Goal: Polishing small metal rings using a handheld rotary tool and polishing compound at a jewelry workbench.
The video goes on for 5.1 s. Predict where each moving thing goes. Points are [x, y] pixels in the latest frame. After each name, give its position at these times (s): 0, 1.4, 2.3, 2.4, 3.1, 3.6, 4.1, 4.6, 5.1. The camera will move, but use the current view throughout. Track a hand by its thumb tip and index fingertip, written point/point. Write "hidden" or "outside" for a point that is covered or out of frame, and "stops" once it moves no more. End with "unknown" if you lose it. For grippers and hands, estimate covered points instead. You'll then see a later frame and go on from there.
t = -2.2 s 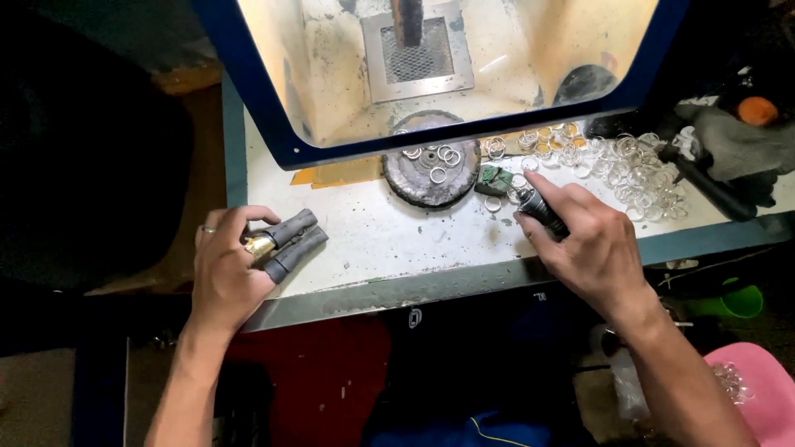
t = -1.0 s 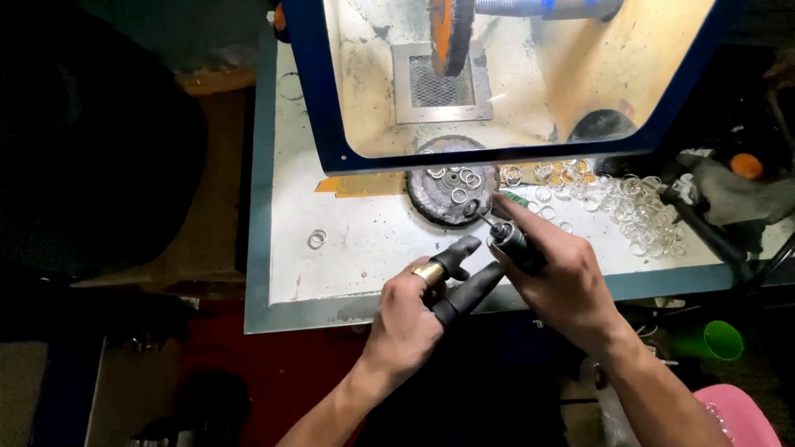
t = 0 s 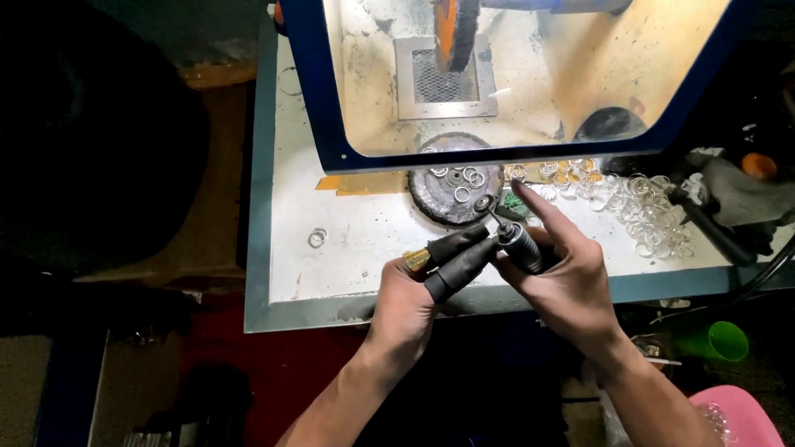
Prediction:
handheld rotary tool: [519, 246] [506, 231] [554, 227] [554, 228] [515, 247] [505, 239] stops
small silver ring: [483, 202] hidden hidden hidden [465, 225] [461, 222] stops
left hand: [476, 269]/[478, 231] [421, 227]/[437, 221] [419, 229]/[435, 231] [419, 228]/[435, 231] [427, 221]/[443, 218] [425, 222]/[441, 217] [421, 223]/[443, 214] [421, 224]/[438, 217] [417, 219]/[447, 203]
right hand: [491, 261]/[519, 181] [483, 241]/[501, 175] [542, 235]/[553, 210] [542, 237]/[553, 210] [510, 257]/[508, 215] [502, 251]/[496, 210] stops

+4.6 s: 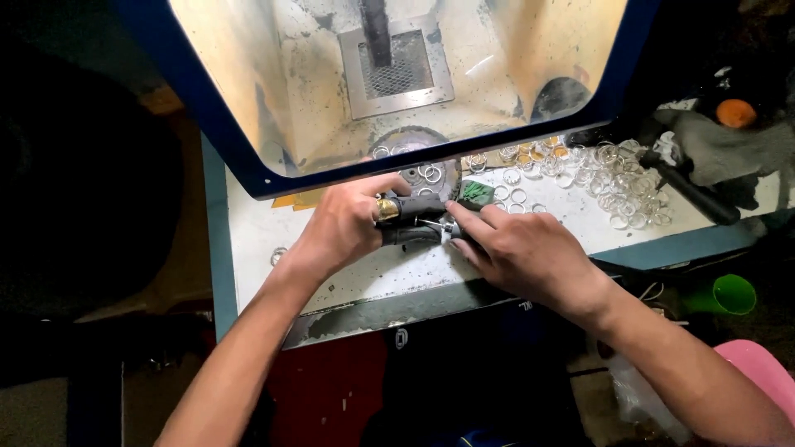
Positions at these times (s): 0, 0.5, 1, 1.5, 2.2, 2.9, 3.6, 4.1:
left hand: [380, 227]/[395, 218] [375, 223]/[401, 202] [370, 223]/[404, 198] [390, 217]/[419, 187] [365, 218]/[414, 179] [372, 216]/[426, 201] [371, 217]/[414, 214] [373, 215]/[424, 204]

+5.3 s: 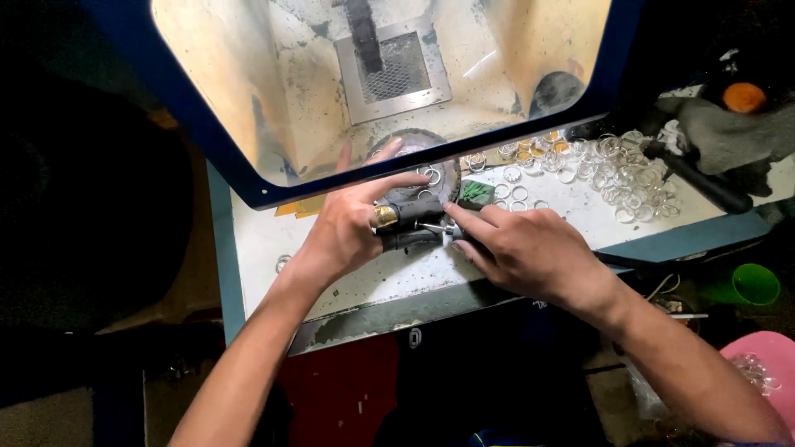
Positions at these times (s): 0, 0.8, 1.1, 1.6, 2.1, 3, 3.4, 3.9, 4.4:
handheld rotary tool: [463, 232] [460, 233] [459, 232] [461, 234] [527, 233] [496, 224] [456, 208] [414, 195] [425, 231]
small silver ring: [419, 225] [417, 226] [416, 225] [416, 225] [367, 240] [281, 266] stops
left hand: [370, 222]/[420, 207] [372, 221]/[406, 222] [374, 222]/[414, 216] [375, 220]/[419, 209] [395, 243]/[401, 219] [248, 324]/[245, 272] [353, 308]/[311, 286] [362, 327]/[366, 308] [372, 291]/[394, 284]
right hand: [463, 246]/[446, 209] [463, 245]/[446, 204] [462, 244]/[446, 202] [464, 246]/[448, 205] [513, 246]/[513, 200] [485, 235]/[486, 191] [449, 220]/[444, 169] [410, 210]/[418, 185] [425, 246]/[408, 200]

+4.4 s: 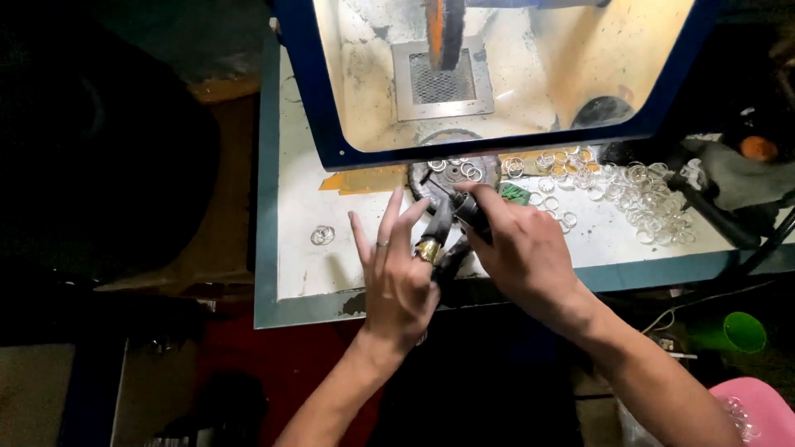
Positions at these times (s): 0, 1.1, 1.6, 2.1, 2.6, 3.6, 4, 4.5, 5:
handheld rotary tool: [473, 216] [485, 208] [484, 204] [481, 200] [556, 225] [546, 220] [496, 230] stops
left hand: [417, 264]/[439, 260] [447, 228]/[445, 236] [441, 233]/[447, 221] [442, 229]/[449, 215] [434, 230]/[447, 214] [421, 214]/[440, 203] [429, 203]/[454, 200] [418, 201]/[456, 199] [420, 201]/[457, 201]
right hand: [470, 230]/[462, 186] [472, 227]/[464, 170] [476, 215]/[473, 161] [473, 213]/[481, 155] [543, 226]/[557, 209] [532, 226]/[543, 200] [492, 238]/[498, 219] stops

